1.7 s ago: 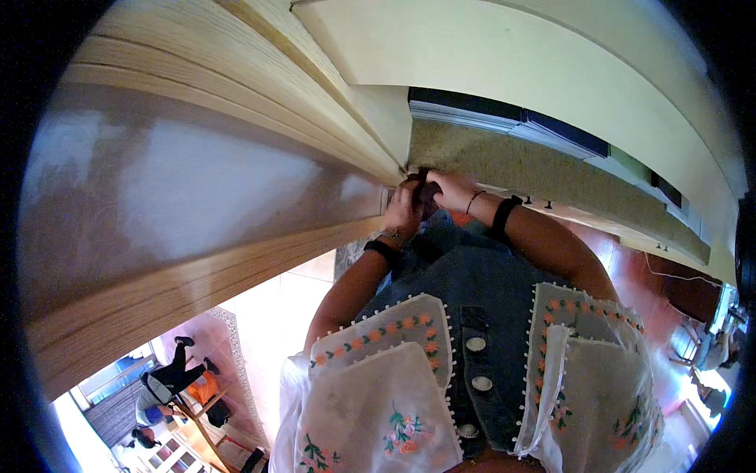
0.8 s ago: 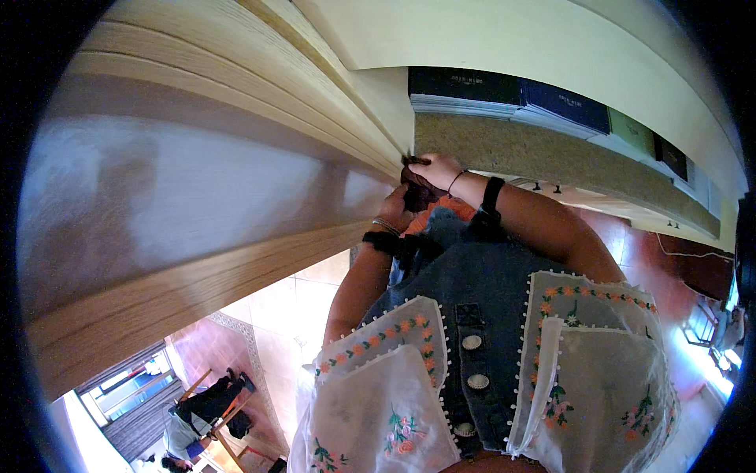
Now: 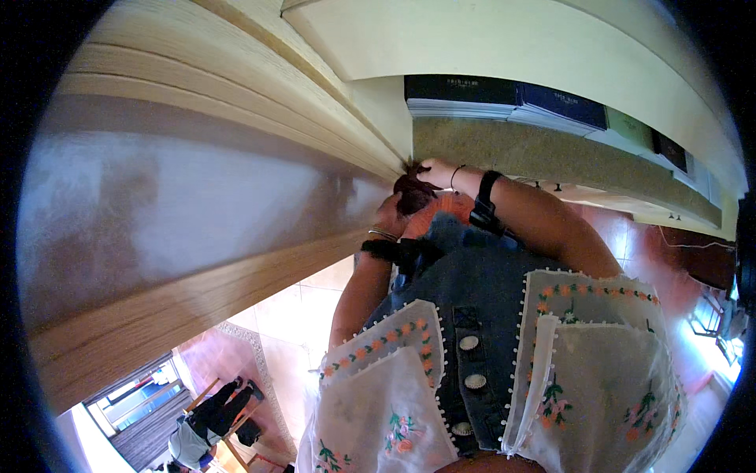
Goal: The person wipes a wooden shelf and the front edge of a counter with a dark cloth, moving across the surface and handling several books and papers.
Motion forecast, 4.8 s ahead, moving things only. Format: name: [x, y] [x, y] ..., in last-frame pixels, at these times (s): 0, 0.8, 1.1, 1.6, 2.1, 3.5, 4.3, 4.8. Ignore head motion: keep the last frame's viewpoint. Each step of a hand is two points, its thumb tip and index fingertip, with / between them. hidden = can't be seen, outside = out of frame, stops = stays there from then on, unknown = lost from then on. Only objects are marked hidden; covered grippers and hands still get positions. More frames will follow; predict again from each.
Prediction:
dark brown cloth: [413, 190] [404, 194] [444, 184] [463, 173] [477, 163] [421, 151] [409, 151] [416, 165]
left hand: [415, 208]/[404, 194] [410, 201]/[408, 194] [440, 192]/[441, 185] [450, 170]/[464, 169] [470, 169]/[477, 161] [398, 151]/[406, 146] [384, 157]/[387, 151] [398, 167]/[395, 160]
right hand: [411, 179]/[418, 171] [429, 192]/[429, 190] [455, 189]/[452, 187] [480, 176]/[477, 176] [494, 167]/[493, 163] [432, 142]/[436, 140] [433, 150]/[437, 149] [439, 161]/[446, 165]

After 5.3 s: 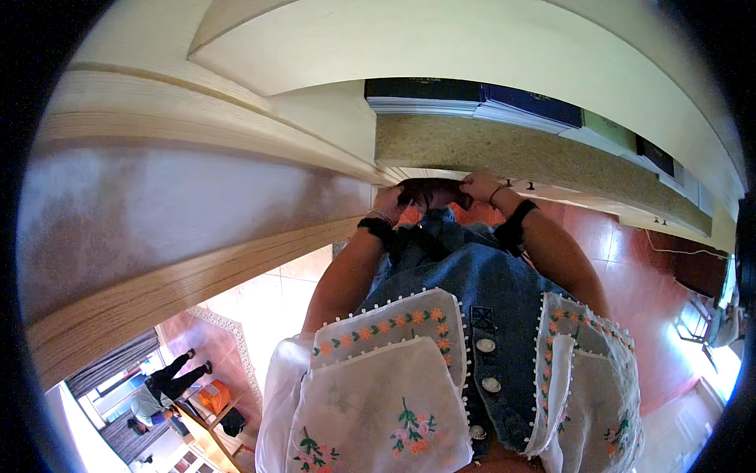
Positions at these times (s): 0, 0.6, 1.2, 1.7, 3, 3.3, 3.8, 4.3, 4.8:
dark brown cloth: [432, 193] [421, 171] [413, 169] [422, 140] [418, 130] [419, 129] [452, 140] [504, 148] [548, 157]
left hand: [405, 188]/[408, 181] [397, 183]/[393, 169] [394, 177]/[389, 170] [394, 147]/[402, 137] [432, 164]/[422, 138] [424, 163]/[421, 139] [454, 173]/[461, 149] [499, 179]/[510, 158] [543, 187]/[550, 171]
right hand: [456, 186]/[459, 182] [450, 158]/[448, 159] [432, 154]/[437, 153] [454, 127]/[457, 122] [434, 162]/[421, 131] [435, 158]/[422, 131] [477, 171]/[462, 144] [522, 184]/[511, 154] [559, 197]/[553, 165]

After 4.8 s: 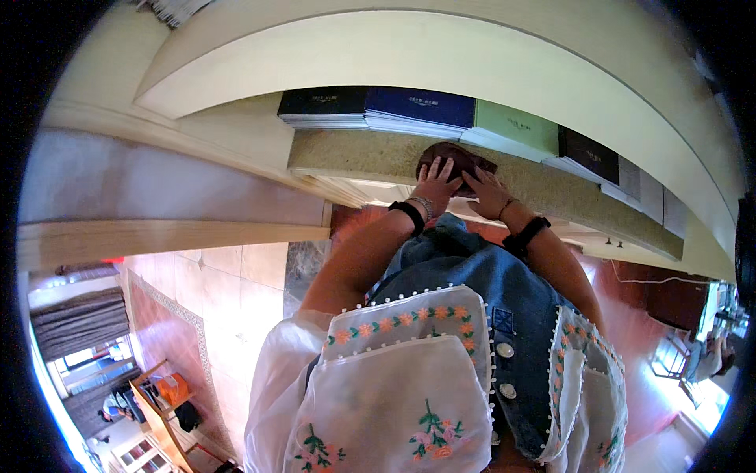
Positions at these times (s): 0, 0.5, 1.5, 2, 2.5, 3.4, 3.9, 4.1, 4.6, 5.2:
dark brown cloth: [456, 163] [465, 167] [382, 159] [332, 149] [333, 146] [341, 165] [329, 200] [317, 189] [324, 181] [345, 184]
left hand: [450, 195]/[460, 178] [462, 203]/[469, 183] [375, 189]/[383, 174] [331, 171]/[333, 152] [328, 170]/[335, 152] [343, 183]/[346, 171] [321, 206]/[321, 197] [314, 195]/[314, 185] [320, 177]/[323, 180] [344, 184]/[339, 184]
right hand: [468, 205]/[463, 172] [480, 209]/[474, 178] [402, 197]/[391, 175] [344, 179]/[336, 150] [350, 175]/[341, 152] [360, 180]/[356, 173] [337, 201]/[326, 190] [327, 193]/[318, 178] [329, 194]/[326, 180] [353, 202]/[350, 186]

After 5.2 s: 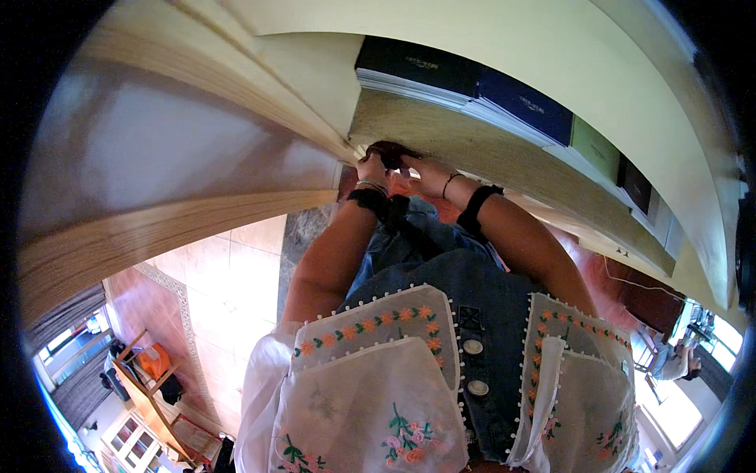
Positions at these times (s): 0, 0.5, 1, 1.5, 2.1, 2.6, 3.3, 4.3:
dark brown cloth: [391, 155] [430, 166] [479, 181] [525, 197] [497, 185] [454, 173] [481, 145] [425, 117]
left hand: [384, 153]/[374, 150] [424, 175]/[418, 165] [470, 193]/[468, 183] [511, 211]/[508, 199] [491, 204]/[487, 190] [446, 191]/[441, 179] [462, 140]/[465, 134] [392, 125]/[388, 98]
right hand: [409, 182]/[403, 160] [451, 190]/[445, 179] [492, 203]/[489, 190] [533, 217]/[535, 217] [503, 201]/[505, 195] [464, 185]/[475, 187] [496, 144]/[502, 146] [455, 131]/[465, 121]

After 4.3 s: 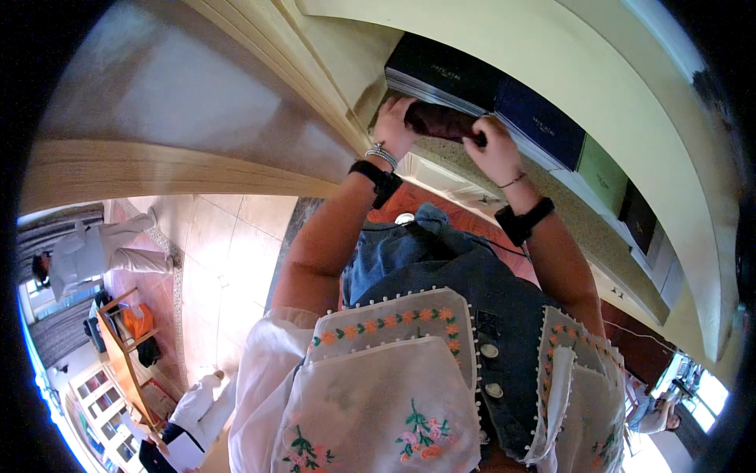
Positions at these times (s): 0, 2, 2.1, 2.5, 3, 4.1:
dark brown cloth: [443, 122] [543, 194] [547, 198] [587, 236] [578, 230] [510, 181]
left hand: [411, 124]/[412, 99] [529, 220]/[534, 191] [534, 223]/[540, 195] [575, 249]/[581, 233] [558, 241]/[567, 230] [491, 194]/[495, 178]
right hand: [468, 140]/[479, 132] [539, 224]/[539, 197] [544, 227]/[545, 201] [580, 258]/[587, 239] [567, 245]/[575, 231] [504, 198]/[504, 186]

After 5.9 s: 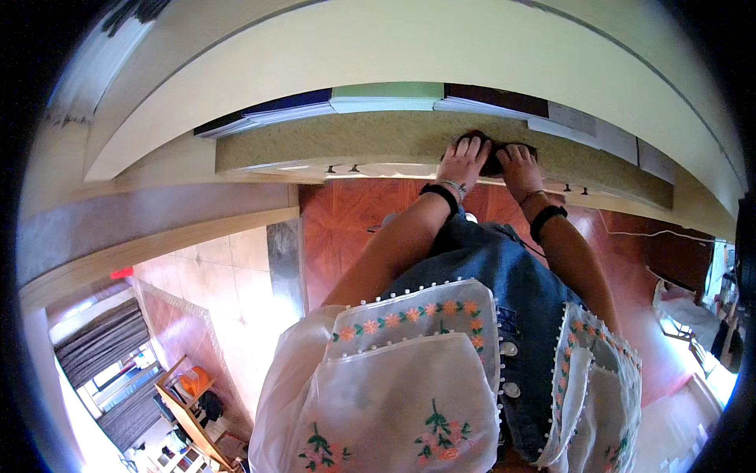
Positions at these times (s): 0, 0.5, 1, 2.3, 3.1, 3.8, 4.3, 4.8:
dark brown cloth: [491, 155] [420, 146] [354, 145] [534, 160] [547, 166] [439, 145] [485, 150] [543, 159]
left hand: [478, 163]/[488, 142] [405, 166]/[410, 136] [344, 163]/[339, 138] [520, 174]/[528, 152] [533, 181]/[550, 157] [432, 168]/[426, 129] [475, 172]/[471, 133] [535, 179]/[531, 140]
right hand: [505, 169]/[500, 152] [429, 156]/[425, 147] [359, 156]/[355, 146] [550, 176]/[542, 161] [559, 179]/[552, 164] [455, 160]/[441, 144] [499, 169]/[484, 156] [557, 179]/[549, 157]

